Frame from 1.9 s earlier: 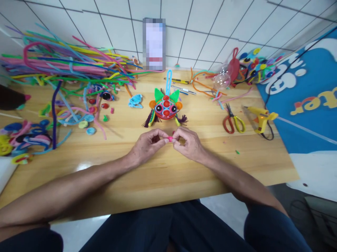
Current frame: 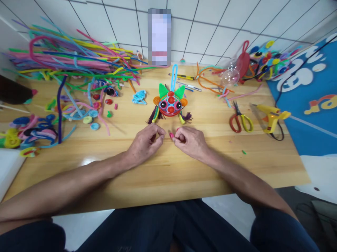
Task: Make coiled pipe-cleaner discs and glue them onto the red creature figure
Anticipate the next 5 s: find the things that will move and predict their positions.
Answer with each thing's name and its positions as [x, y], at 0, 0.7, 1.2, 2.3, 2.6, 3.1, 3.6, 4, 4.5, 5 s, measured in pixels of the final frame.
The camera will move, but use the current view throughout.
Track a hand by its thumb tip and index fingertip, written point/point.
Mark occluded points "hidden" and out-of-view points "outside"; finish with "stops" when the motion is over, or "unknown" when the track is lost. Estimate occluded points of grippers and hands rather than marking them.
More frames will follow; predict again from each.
pink coiled pipe-cleaner disc: hidden [179, 133] [179, 133] [179, 133] [179, 133] [172, 139] [171, 139] [172, 141] [172, 139] [174, 135]
left hand: [162, 136]/[164, 136] [175, 159]/[178, 136] [174, 160]/[176, 136] [170, 166]/[174, 140] [168, 162]/[172, 140] [165, 143]/[168, 139] [170, 140]/[168, 142] [170, 141]/[169, 143] [168, 139]/[168, 141] [164, 138]/[165, 138]
right hand: [175, 137]/[179, 140] [188, 128]/[183, 128] [181, 135]/[175, 132] [178, 158]/[172, 137] [182, 149]/[176, 134] [174, 138]/[173, 140] [172, 140]/[172, 139] [174, 141]/[174, 141] [173, 140]/[172, 140] [178, 136]/[176, 139]

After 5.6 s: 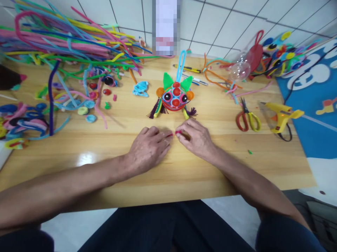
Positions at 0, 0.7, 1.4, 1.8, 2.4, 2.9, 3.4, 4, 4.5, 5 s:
short blue pipe cleaner: hidden hidden hidden hidden hidden [202, 121] [178, 146] [169, 157] [173, 140] [169, 146]
left hand: [169, 144]/[172, 138] [170, 145]/[175, 136] [163, 155]/[172, 155] [176, 173]/[188, 147] [173, 159]/[179, 154] [173, 144]/[171, 151] [172, 152]/[169, 157] [163, 157]/[165, 160] [170, 140]/[166, 142] [162, 148]/[166, 149]
right hand: [178, 133]/[177, 133] [183, 133]/[176, 131] [182, 139]/[176, 137] [171, 162]/[166, 162] [197, 81]/[194, 85] [211, 118]/[206, 120] [183, 148]/[182, 145] [175, 155]/[174, 158] [177, 141]/[176, 145] [176, 144]/[174, 150]

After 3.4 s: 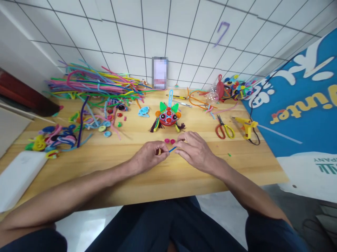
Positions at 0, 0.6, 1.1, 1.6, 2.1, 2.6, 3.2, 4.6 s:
short blue pipe cleaner: [172, 149] [166, 160] [168, 145] [166, 150] [165, 151] [162, 142] [164, 146] [169, 151]
left hand: [168, 154]/[166, 158] [161, 160]/[163, 162] [166, 144]/[163, 147] [161, 152]/[163, 152] [158, 152]/[161, 153] [161, 143]/[159, 145] [161, 145]/[162, 148] [165, 144]/[162, 146]
right hand: [175, 149]/[174, 148] [170, 157]/[170, 160] [171, 145]/[170, 148] [170, 149]/[170, 153] [169, 149]/[168, 153] [166, 143]/[166, 147] [168, 146]/[167, 149] [163, 147]/[168, 150]

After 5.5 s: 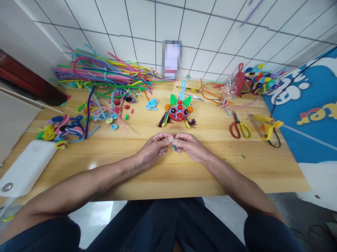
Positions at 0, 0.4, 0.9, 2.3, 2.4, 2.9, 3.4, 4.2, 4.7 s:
left hand: [174, 137]/[171, 141] [178, 143]/[173, 144] [178, 142]/[175, 142] [177, 142]/[171, 144] [175, 138]/[170, 142] [175, 144]/[173, 144] [178, 141]/[176, 141] [177, 145]/[173, 146] [176, 149]/[172, 150]
right hand: [172, 142]/[176, 145] [173, 145]/[179, 149] [175, 144]/[179, 148] [173, 145]/[176, 149] [172, 145]/[176, 148] [174, 147]/[178, 150] [174, 143]/[178, 146] [172, 147]/[178, 151] [173, 150]/[178, 154]

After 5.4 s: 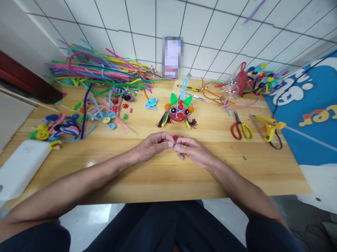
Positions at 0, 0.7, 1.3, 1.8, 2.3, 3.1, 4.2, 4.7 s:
left hand: [176, 144]/[172, 146] [177, 143]/[172, 145] [176, 142]/[172, 143] [177, 142]/[172, 145] [175, 141]/[172, 142] [174, 142]/[172, 145] [163, 144]/[163, 146] [167, 145]/[168, 146]
right hand: [173, 147]/[177, 151] [172, 148]/[177, 151] [175, 143]/[177, 139] [175, 145]/[174, 143] [175, 143]/[175, 140] [174, 144]/[173, 146] [185, 133]/[184, 134] [225, 107]/[224, 108]

